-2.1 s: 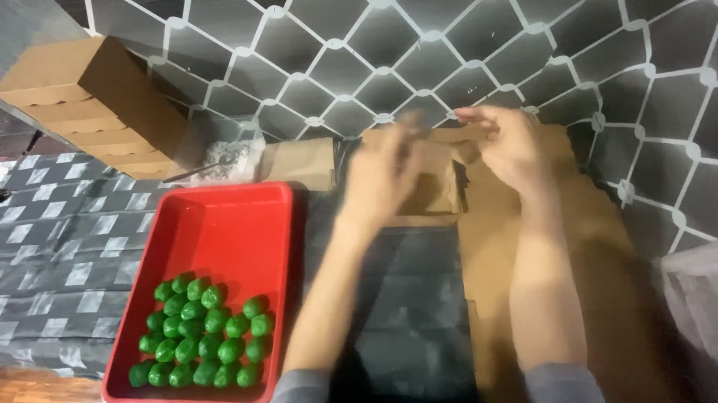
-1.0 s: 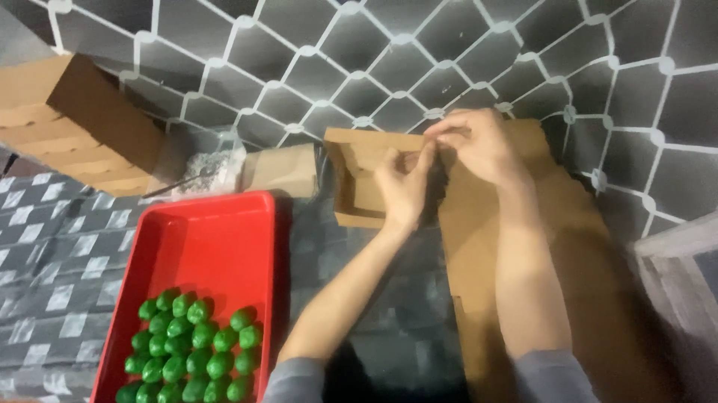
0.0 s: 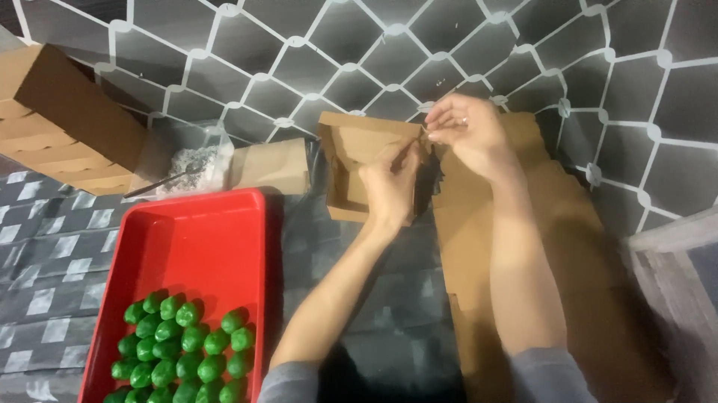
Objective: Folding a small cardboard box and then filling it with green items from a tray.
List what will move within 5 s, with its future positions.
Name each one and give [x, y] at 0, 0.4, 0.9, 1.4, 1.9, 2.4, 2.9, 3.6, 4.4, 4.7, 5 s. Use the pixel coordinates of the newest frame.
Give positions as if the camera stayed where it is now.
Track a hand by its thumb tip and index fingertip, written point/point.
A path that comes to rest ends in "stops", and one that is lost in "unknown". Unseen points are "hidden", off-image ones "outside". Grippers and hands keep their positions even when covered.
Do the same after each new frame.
small cardboard box with hinged lid: [370, 166] [369, 165] [368, 166] [367, 166] [366, 165] [373, 158] [384, 151] [384, 163] stops
left hand: [418, 144]/[415, 134] [414, 145]/[417, 135] [414, 141]/[415, 135] [415, 143]/[414, 145] [413, 144]/[411, 147] [431, 144]/[426, 141] [331, 136]/[304, 85] [328, 121]/[330, 111] [321, 127]/[321, 114] [326, 129]/[324, 114] [327, 130]/[322, 115]
right hand: [430, 135]/[427, 119] [421, 137]/[423, 119] [420, 146]/[416, 124] [425, 146]/[420, 129] [423, 146]/[410, 126] [426, 161]/[408, 128] [436, 114]/[425, 85] [429, 115]/[421, 88] [424, 114]/[423, 105] [427, 110]/[427, 98] [431, 111]/[429, 102]

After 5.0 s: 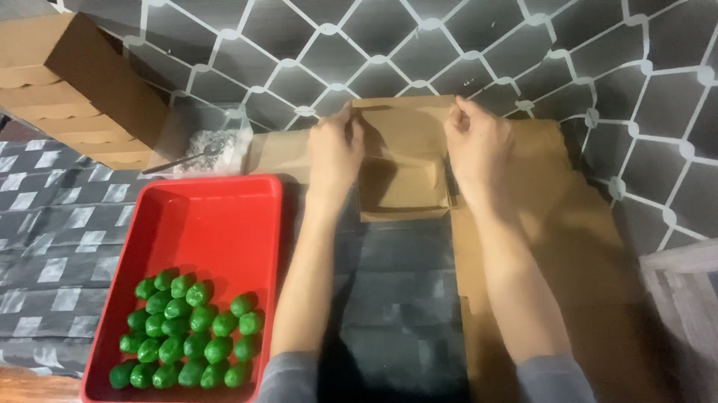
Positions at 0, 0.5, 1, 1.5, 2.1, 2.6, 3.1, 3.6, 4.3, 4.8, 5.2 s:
glossy brown paper liner sheet: [280, 153] [280, 153] [280, 153] [280, 153] [280, 153] [281, 150] [278, 94] [321, 92] [403, 189] [399, 197] [396, 197]
left hand: [353, 122]/[349, 106] [356, 119]/[356, 115] [368, 153]/[364, 150] [355, 173]/[356, 166] [337, 172]/[332, 162] [315, 163]/[311, 156] [259, 109]/[256, 103] [282, 98]/[271, 84] [377, 132]/[354, 111] [360, 149]/[349, 134] [362, 147]/[352, 135]
right hand: [461, 111]/[459, 102] [461, 128]/[464, 100] [455, 135]/[451, 113] [444, 157]/[447, 154] [446, 144]/[442, 108] [449, 137]/[445, 104] [446, 140]/[444, 100] [415, 135]/[423, 86] [430, 168]/[413, 157] [419, 179]/[413, 174] [405, 209]/[396, 201]

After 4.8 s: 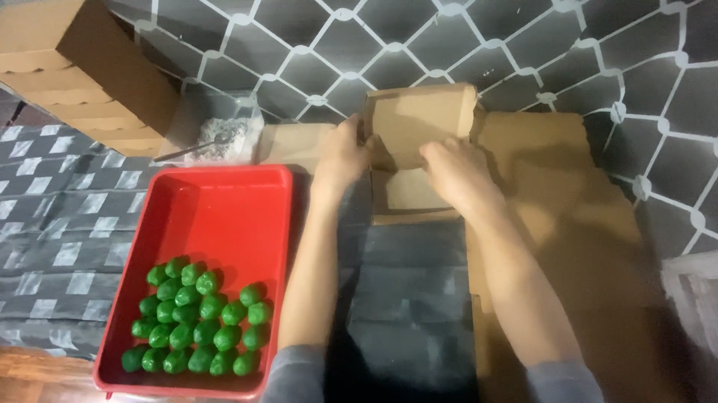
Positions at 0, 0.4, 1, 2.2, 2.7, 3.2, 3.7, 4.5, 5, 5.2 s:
glossy brown paper liner sheet: [411, 190] [408, 190] [418, 185] [439, 193] [438, 196] [425, 190] [430, 196] [426, 201] [412, 211] [392, 206]
left hand: [372, 140]/[361, 124] [374, 138]/[364, 125] [344, 151]/[367, 130] [417, 200]/[419, 194] [411, 200]/[419, 194] [382, 178]/[388, 170] [400, 211]/[411, 180] [386, 194]/[393, 178] [401, 194]/[403, 189] [378, 166]/[370, 170]
right hand: [432, 173]/[426, 167] [417, 203]/[407, 194] [452, 121]/[492, 75] [443, 137]/[461, 133] [434, 166]/[452, 144] [450, 162]/[460, 138] [455, 169]/[463, 153] [476, 184]/[464, 179] [409, 214]/[417, 210] [398, 210]/[402, 205]

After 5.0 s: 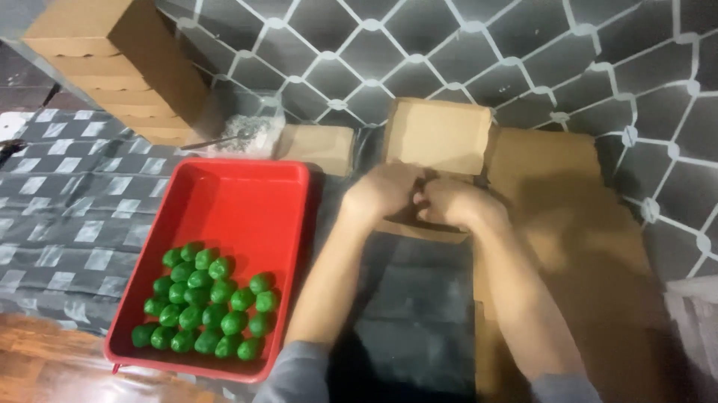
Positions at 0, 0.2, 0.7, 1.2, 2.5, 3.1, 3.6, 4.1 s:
small cardboard box with hinged lid: [434, 168] [432, 170] [434, 168] [429, 179] stops
glossy brown paper liner sheet: [424, 209] [405, 203] [419, 211] stops
glossy green ball: [220, 268] [220, 268] [220, 268] [215, 262] hidden hidden [386, 200] [386, 200]
left hand: [413, 196]/[415, 193] [394, 167]/[386, 171] [235, 189]/[227, 209] [220, 279]/[219, 256] [390, 193]/[393, 195] [377, 207]/[384, 206] [276, 194]/[278, 189] [229, 253]/[224, 242]
right hand: [420, 217]/[427, 214] [409, 212]/[413, 208] [483, 131]/[519, 99] [459, 144]/[470, 113] [465, 155]/[463, 133] [451, 190]/[467, 153] [468, 160]/[484, 132] [416, 215]/[402, 212]

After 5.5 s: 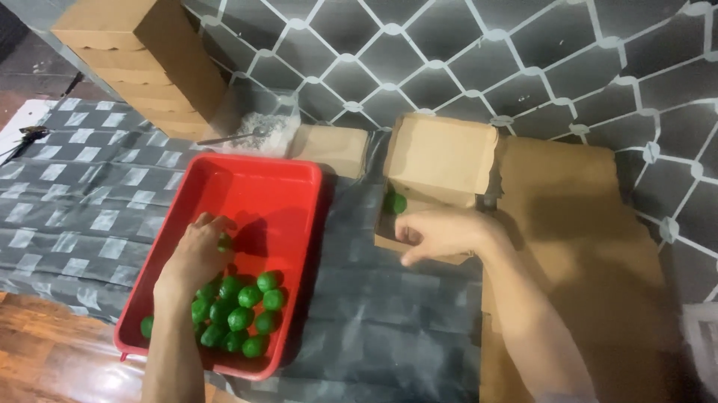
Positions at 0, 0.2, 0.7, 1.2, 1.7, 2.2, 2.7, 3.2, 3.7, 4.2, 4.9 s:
glossy green ball: [223, 241] [222, 235] [374, 202] [428, 203] [425, 208] [420, 205] [413, 203] [421, 207] stops
glossy green ball: [201, 244] [201, 244] [201, 244] [201, 244] [201, 244] [201, 244] [201, 244] [233, 231] [268, 216] [306, 200] [427, 199]
left hand: [232, 257]/[230, 235] [235, 252]/[230, 239] [363, 192]/[363, 191] [391, 216]/[384, 199] [387, 221]/[387, 210] [389, 220]/[388, 210] [390, 221]/[389, 209] [235, 215]/[237, 212] [197, 249]/[196, 247] [314, 215]/[307, 191] [377, 223]/[374, 211]
right hand: [407, 260]/[403, 245] [423, 247]/[422, 248] [392, 224]/[367, 186] [437, 212]/[410, 189] [447, 217]/[432, 203] [441, 225]/[436, 222] [434, 231]/[432, 223] [441, 220]/[427, 198] [443, 218]/[423, 193] [424, 222]/[405, 190] [428, 210]/[416, 195]

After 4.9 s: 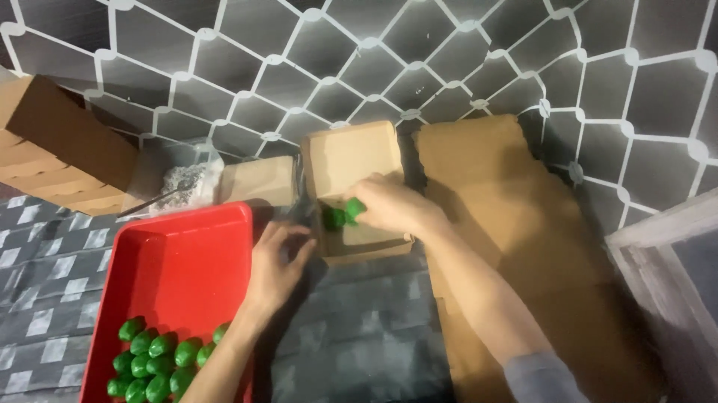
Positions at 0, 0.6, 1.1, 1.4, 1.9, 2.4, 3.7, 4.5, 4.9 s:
glossy green ball: [355, 207] [367, 213] stops
glossy green ball: [131, 329] [131, 329] [131, 329] [131, 329] hidden hidden [354, 208] [381, 214] [395, 217]
left hand: [313, 243]/[307, 233] [328, 253]/[321, 242] [327, 254]/[321, 242] [328, 253]/[322, 241] [166, 284]/[164, 282] [131, 303]/[142, 301] [322, 248]/[319, 232] [324, 260]/[329, 248] [321, 255]/[325, 245]
right hand: [358, 217]/[344, 205] [380, 220]/[365, 207] [393, 220]/[389, 223] [393, 219]/[390, 225] [392, 209]/[388, 217] [386, 201]/[371, 197] [350, 218]/[329, 208] [388, 208]/[377, 213] [399, 211]/[387, 216]

